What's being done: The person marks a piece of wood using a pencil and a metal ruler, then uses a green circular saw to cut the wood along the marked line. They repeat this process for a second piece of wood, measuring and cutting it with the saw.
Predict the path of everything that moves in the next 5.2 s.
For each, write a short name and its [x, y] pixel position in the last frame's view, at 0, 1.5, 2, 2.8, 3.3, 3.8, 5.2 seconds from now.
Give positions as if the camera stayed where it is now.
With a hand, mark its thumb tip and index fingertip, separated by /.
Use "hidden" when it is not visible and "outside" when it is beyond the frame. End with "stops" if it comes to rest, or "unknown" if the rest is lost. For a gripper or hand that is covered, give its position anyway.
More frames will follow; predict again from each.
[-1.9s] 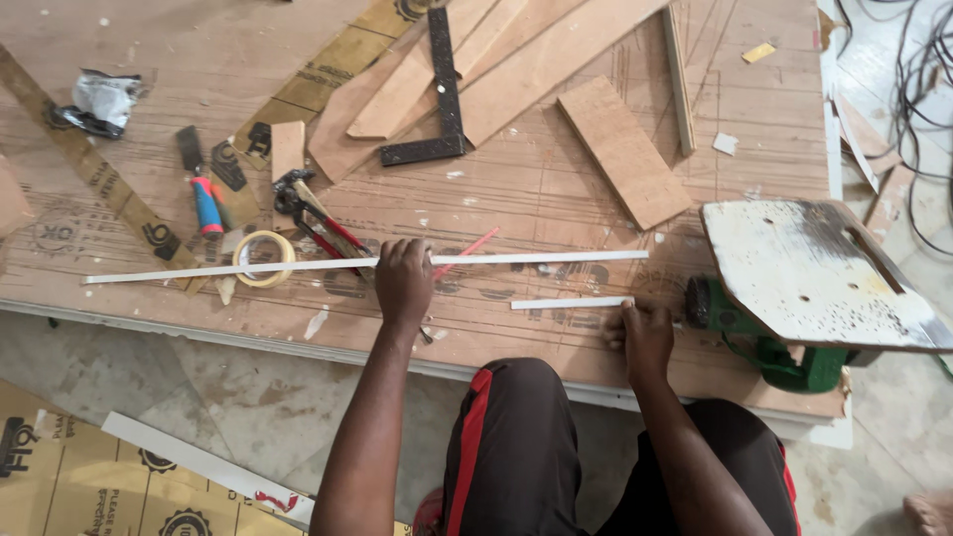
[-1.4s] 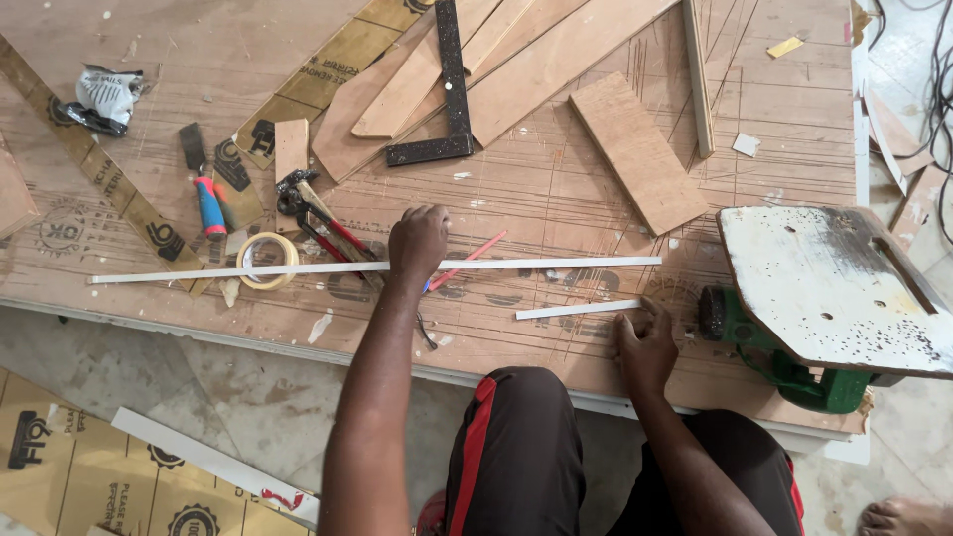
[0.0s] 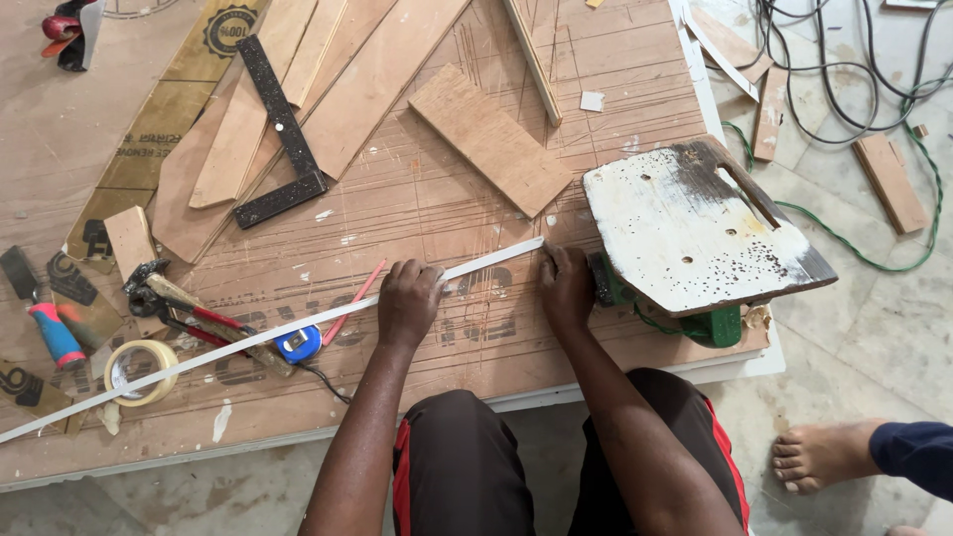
long white strip: [276, 331] [283, 333] [285, 328] [295, 324] [287, 328] [284, 330] [253, 336]
right hand: [544, 260]/[547, 243] [540, 264]/[542, 239] [542, 262]/[547, 241] [545, 265]/[550, 256] [541, 265]/[545, 242] [543, 258]/[550, 247] [494, 256]/[523, 240]

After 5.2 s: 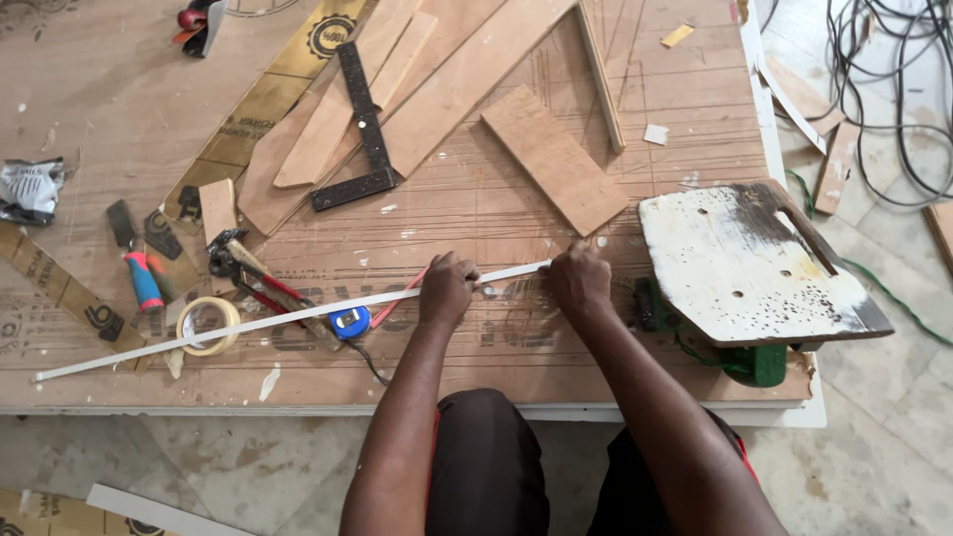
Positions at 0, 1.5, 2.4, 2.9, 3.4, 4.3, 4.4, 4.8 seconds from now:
short white strip: [521, 270] [509, 271] [533, 266] [533, 268] [535, 267] [536, 267] [536, 267] [546, 264]
pink pencil: [398, 296] [418, 277] [384, 246] [432, 293] [452, 302] stops
left hand: [479, 280]/[475, 277] [424, 274]/[411, 269] [375, 220]/[387, 217] [454, 289]/[456, 280] [459, 299]/[466, 274] stops
right hand: [540, 272]/[569, 261] [520, 262]/[512, 251] [515, 263]/[508, 255] [515, 265]/[509, 256] [513, 266]/[509, 257] [513, 270]/[510, 258] [513, 270]/[510, 259] [499, 278]/[492, 260]

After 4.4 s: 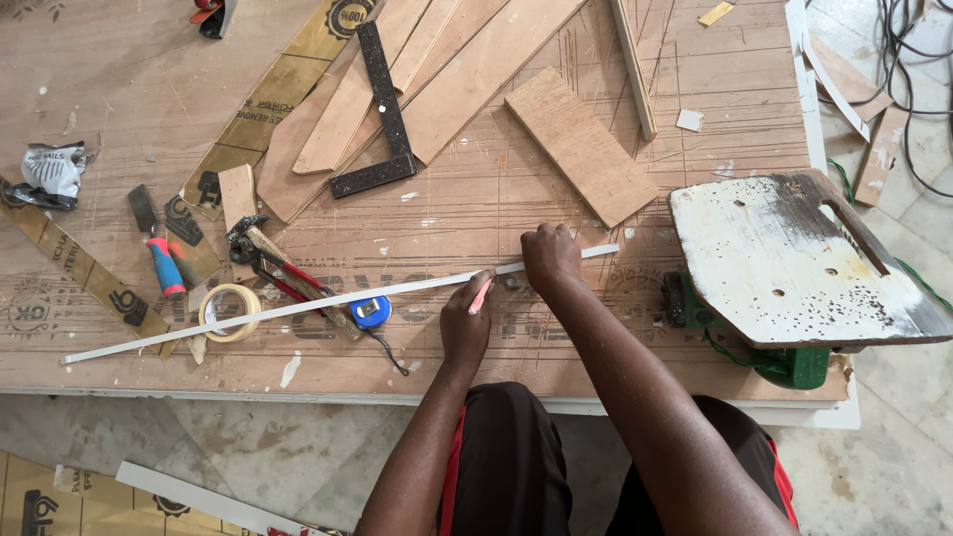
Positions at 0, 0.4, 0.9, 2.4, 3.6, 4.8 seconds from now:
long white strip: [343, 298] [339, 297] [337, 300] [338, 301] [334, 296] [375, 299]
short white strip: [557, 259] [568, 256] [573, 254] [568, 255] [461, 231] [461, 231]
pink pencil: [479, 295] [480, 294] [478, 289] [431, 259] [391, 245] [391, 245]
short rectangular plywood board: [581, 147] [581, 147] [581, 147] [581, 147] [572, 141] [555, 265]
left hand: [483, 291]/[489, 270] [482, 290]/[488, 268] [486, 287]/[487, 270] [446, 280]/[437, 286] [464, 282]/[460, 275] [542, 258]/[521, 218]
right hand: [534, 262]/[531, 250] [520, 270]/[513, 252] [521, 276]/[504, 264] [525, 279]/[506, 265] [580, 201]/[592, 177] [546, 354]/[584, 310]

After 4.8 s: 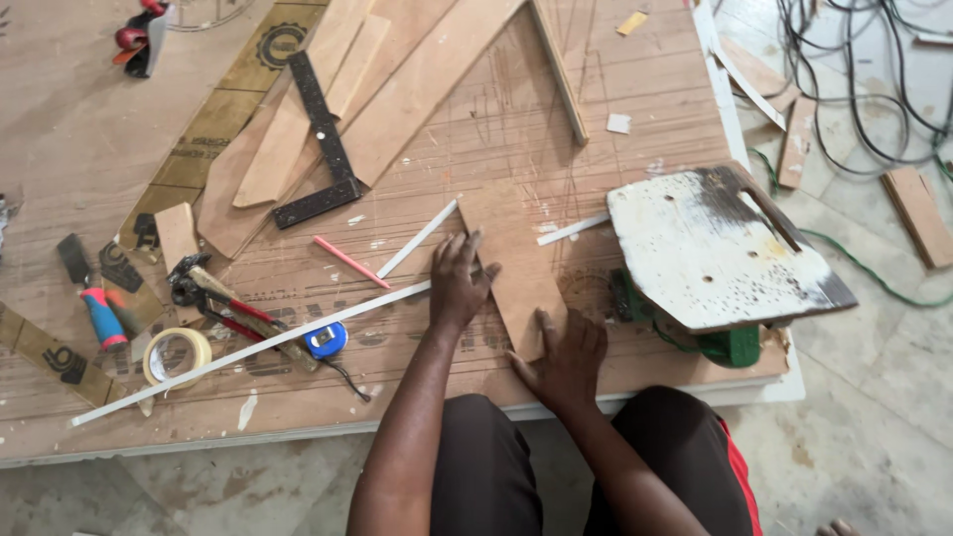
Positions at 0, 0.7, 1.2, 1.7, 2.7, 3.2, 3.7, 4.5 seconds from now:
long white strip: [340, 316] [322, 304] [325, 298] [319, 301] [325, 303] stops
left hand: [501, 265]/[478, 229] [505, 291]/[484, 244] [506, 281]/[486, 242] [506, 285]/[486, 246] [511, 281]/[489, 257] [516, 286]/[489, 259] [532, 304]/[493, 237] [529, 307]/[503, 226]
right hand: [511, 357]/[544, 311] [511, 364]/[535, 315] [511, 365]/[533, 313] [509, 367]/[534, 312] [509, 368]/[535, 311] [510, 369]/[535, 314] [507, 364]/[532, 307] [748, 357]/[715, 362]

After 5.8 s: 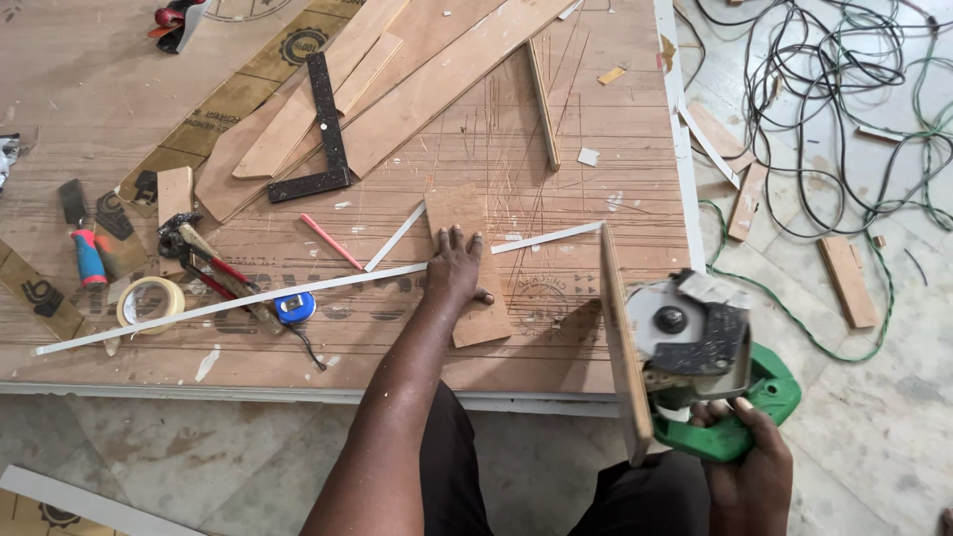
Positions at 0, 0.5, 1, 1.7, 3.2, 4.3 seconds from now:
green circular saw: [689, 354] [603, 340] [566, 263] [556, 258] stops
left hand: [491, 307]/[476, 230] [491, 304]/[473, 226] [482, 295]/[475, 223] [450, 268]/[475, 224] [489, 297]/[470, 227] [469, 286]/[475, 227]
right hand: [748, 409]/[733, 402] [642, 352]/[641, 337] [577, 291]/[578, 278] [564, 287]/[568, 272] [559, 280]/[559, 266] [557, 279]/[560, 269]

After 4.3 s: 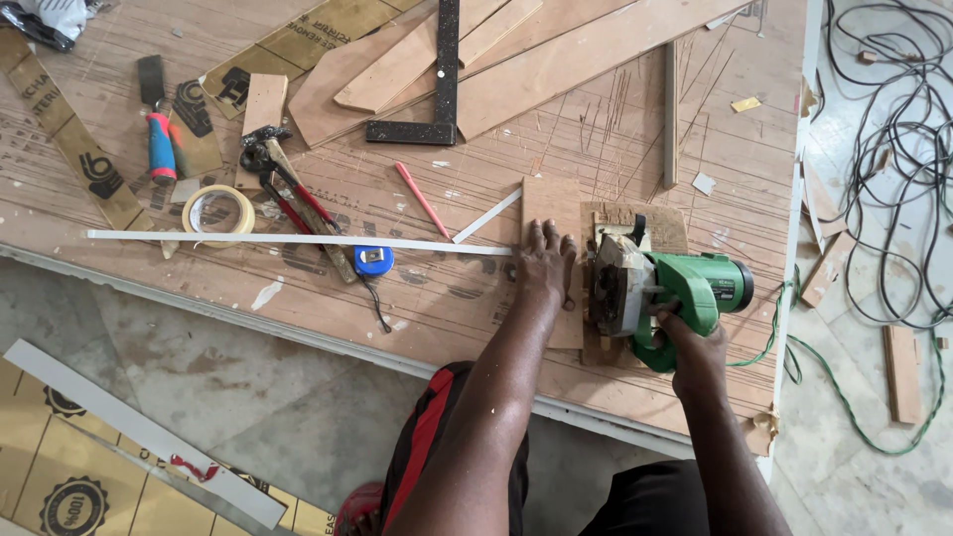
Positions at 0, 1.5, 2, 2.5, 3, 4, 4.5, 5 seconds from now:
green circular saw: [661, 290] [659, 293] [660, 284] [661, 275] [658, 246] [774, 318] [772, 331] [722, 323]
short white strip: hidden hidden hidden hidden hidden [654, 247] [660, 256] [683, 188]
left hand: [545, 288]/[570, 229] [532, 272]/[567, 222] [559, 299]/[564, 229] [564, 306]/[566, 229] [569, 309]/[566, 230] [585, 273]/[557, 230] [614, 217]/[612, 213] [599, 192]/[604, 179]
right hand: [664, 316]/[668, 305] [661, 315]/[663, 310] [660, 308]/[663, 301] [662, 300]/[663, 292] [659, 260]/[661, 254] [817, 405]/[809, 385] [805, 414]/[800, 397] [742, 401]/[742, 382]

